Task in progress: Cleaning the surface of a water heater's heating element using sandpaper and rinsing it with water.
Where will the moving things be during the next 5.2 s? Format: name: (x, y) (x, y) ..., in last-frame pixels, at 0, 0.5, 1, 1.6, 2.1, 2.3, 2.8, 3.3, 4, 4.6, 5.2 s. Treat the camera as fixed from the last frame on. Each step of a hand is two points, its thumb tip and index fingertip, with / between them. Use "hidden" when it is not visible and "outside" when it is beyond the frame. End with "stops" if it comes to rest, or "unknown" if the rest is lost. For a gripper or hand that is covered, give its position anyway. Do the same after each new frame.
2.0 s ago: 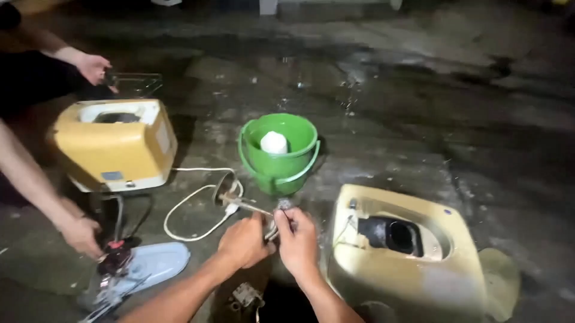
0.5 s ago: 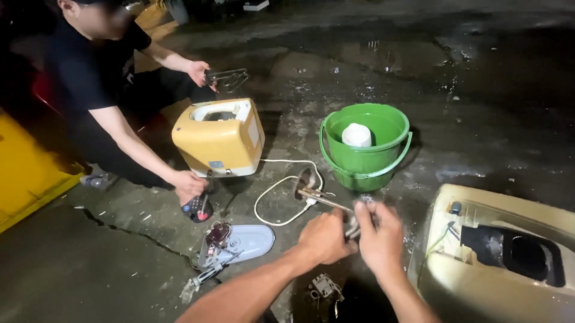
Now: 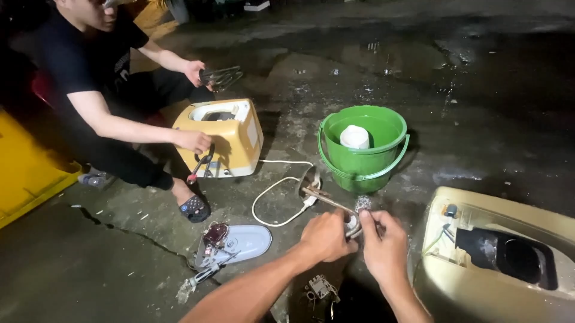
metal heating element: (331, 203) (334, 206) (331, 204) (325, 202) (322, 197) (318, 197) (323, 205) (335, 212) (315, 197) (331, 199) (335, 185)
folded reddish-brown sandpaper: (376, 224) (374, 215) (372, 213) (370, 217) (374, 226) (380, 221) (375, 217) (375, 214) (354, 213) (364, 219) (367, 226)
left hand: (348, 244)/(335, 226) (359, 248)/(347, 231) (353, 248)/(339, 230) (348, 245)/(337, 226) (343, 237)/(339, 216) (339, 230)/(334, 212) (353, 228)/(342, 221) (345, 229)/(341, 214) (345, 215)/(334, 210) (339, 243)/(341, 218) (330, 191)/(333, 187)
right hand: (364, 217)/(365, 222) (367, 208)/(367, 211) (362, 207)/(365, 212) (360, 211)/(362, 213) (361, 217)/(356, 221) (370, 211)/(367, 213) (363, 209)/(367, 209) (362, 209)/(366, 204) (341, 212)/(348, 204) (357, 204)/(355, 214) (359, 210)/(358, 203)

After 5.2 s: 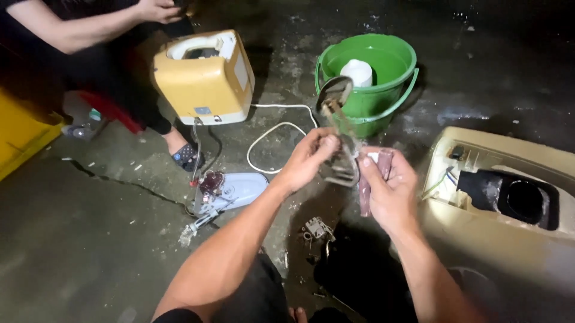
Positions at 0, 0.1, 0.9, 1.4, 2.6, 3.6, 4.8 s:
metal heating element: (340, 133) (328, 138) (314, 139) (317, 140) (328, 171) (332, 170) (312, 155)
folded reddish-brown sandpaper: (374, 175) (366, 178) (344, 164) (367, 169) (362, 176) (379, 169) (367, 178)
left hand: (333, 140)/(337, 135) (325, 130)/(328, 141) (330, 131)/(320, 134) (320, 124)/(321, 130) (333, 136)/(339, 148) (334, 145)/(338, 155) (267, 115)/(292, 124)
right hand: (365, 159)/(364, 152) (353, 167)/(352, 156) (334, 166)/(348, 164) (357, 156)/(366, 171) (362, 154)/(361, 172) (386, 146)/(381, 155) (355, 168)/(362, 176)

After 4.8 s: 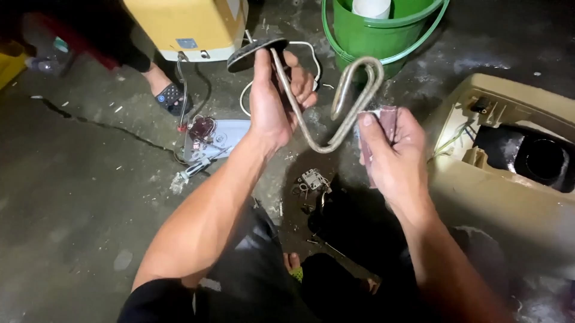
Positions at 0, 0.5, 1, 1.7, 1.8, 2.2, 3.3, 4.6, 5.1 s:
metal heating element: (314, 103) (324, 77) (315, 89) (313, 75) (315, 76) (335, 80) (326, 73) (319, 72) (319, 66)
folded reddish-brown sandpaper: (379, 133) (360, 131) (370, 118) (331, 139) (329, 137) (341, 131) (332, 134) (333, 118) (329, 121)
left hand: (260, 49)/(292, 63) (288, 56)/(332, 77) (298, 66)/(315, 89) (315, 74)/(322, 88) (316, 74)/(320, 89) (339, 80)/(342, 96) (325, 58)/(333, 84) (312, 59)/(324, 80) (312, 52)/(325, 65)
right hand: (366, 120)/(372, 131) (350, 113)/(344, 123) (352, 121)/(370, 140) (326, 150)/(329, 127) (325, 148)/(327, 130) (334, 143)/(329, 133) (334, 143)/(324, 127) (334, 125)/(329, 110) (335, 134)/(322, 116)

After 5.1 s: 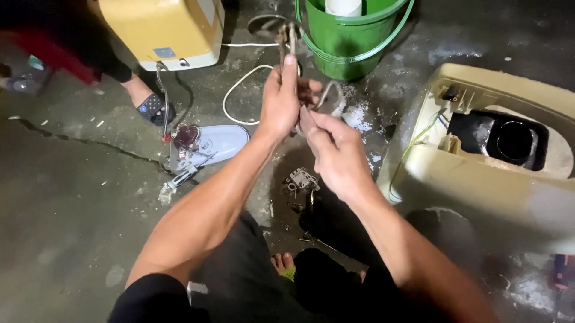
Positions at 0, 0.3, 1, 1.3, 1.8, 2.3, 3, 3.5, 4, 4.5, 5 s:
metal heating element: (296, 72) (302, 75) (296, 68) (284, 76) (286, 76) (289, 71) (320, 85) (344, 119) (332, 102) (332, 97) (330, 106)
folded reddish-brown sandpaper: (309, 123) (311, 121) (307, 120) (348, 103) (329, 121) (334, 131) (342, 144) (353, 134) (354, 126) (356, 119) (398, 107)
left hand: (288, 59)/(302, 71) (293, 62)/(307, 77) (288, 53)/(303, 68) (252, 45)/(274, 76) (269, 50)/(286, 75) (298, 70)/(300, 64) (320, 92)/(322, 94) (334, 100)/(344, 105) (330, 94)/(341, 98) (334, 96)/(343, 103) (317, 93)/(334, 101)
right hand: (315, 134)/(302, 118) (314, 128)/(301, 116) (309, 135)/(302, 112) (355, 116)/(352, 93) (329, 133)/(327, 101) (333, 121)/(343, 119) (369, 98)/(350, 114) (371, 97)/(357, 105) (345, 108)/(355, 122) (338, 103)/(353, 122) (438, 69)/(408, 82)

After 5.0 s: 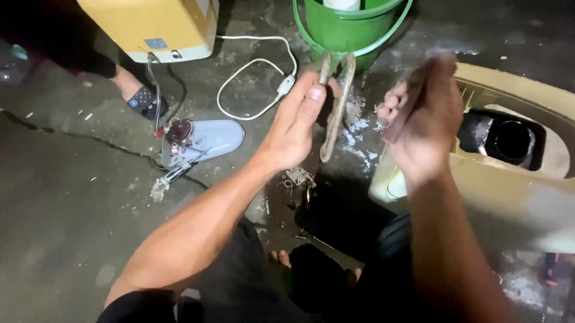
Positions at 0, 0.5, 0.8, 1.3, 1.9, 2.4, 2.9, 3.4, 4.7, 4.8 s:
metal heating element: (334, 103) (336, 86) (326, 78) (324, 81) (308, 85) (303, 89) (297, 89) (319, 93) (314, 103) (305, 116)
folded reddish-brown sandpaper: (406, 106) (388, 112) (391, 120) (375, 121) (349, 127) (348, 118) (350, 123) (371, 71) (372, 75) (356, 90)
left hand: (321, 89)/(338, 98) (344, 135)/(353, 70) (344, 129)/(346, 70) (336, 124)/(337, 65) (326, 133)/(331, 77) (320, 138)/(341, 82) (300, 119)/(300, 85) (280, 53)/(281, 55) (321, 133)/(321, 130) (316, 151)/(318, 139)
right hand: (453, 65)/(418, 79) (382, 102)/(393, 97) (408, 88)/(401, 97) (387, 102)/(378, 91) (338, 130)/(334, 105) (344, 113)/(340, 97) (333, 123)/(336, 108) (361, 75)/(341, 71) (376, 67)/(370, 79) (359, 107)/(353, 117)

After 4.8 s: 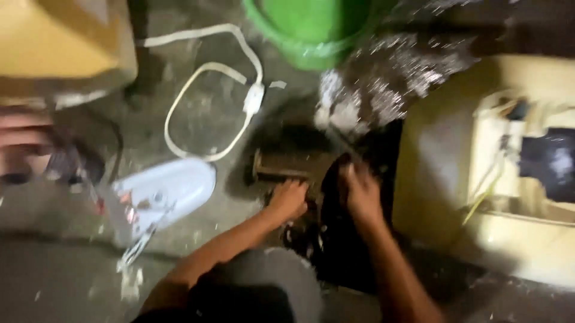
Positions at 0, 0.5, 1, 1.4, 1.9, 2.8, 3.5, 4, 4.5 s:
metal heating element: (283, 176) (306, 206) stops
folded reddish-brown sandpaper: (340, 145) (342, 185) (382, 137) (370, 158) (363, 168) (378, 148) (335, 148) (304, 148) (266, 171)
green plastic bucket: (310, 27) (321, 56) (333, 85) (313, 112) (311, 121) (334, 103) (334, 93) (343, 84) (343, 84)
white plastic jug with pink base: (304, 53) (304, 53) (304, 53) (301, 115) (309, 112) (329, 109) (317, 54) (302, 58) (257, 114)
left hand: (305, 205)/(303, 187) (313, 89)/(311, 80) (316, 150)/(312, 151) (309, 129)/(318, 120) (313, 116)/(318, 110) (318, 112)/(323, 90) (278, 37)/(274, 39) (272, 41)/(271, 4) (228, 91)/(224, 61)
right hand: (348, 169)/(342, 175) (351, 204)/(347, 210) (363, 124)/(375, 123) (354, 158)/(359, 156) (342, 166)/(347, 164) (354, 145)/(358, 147) (367, 103)/(371, 110) (313, 123)/(319, 120) (266, 150)/(261, 149)

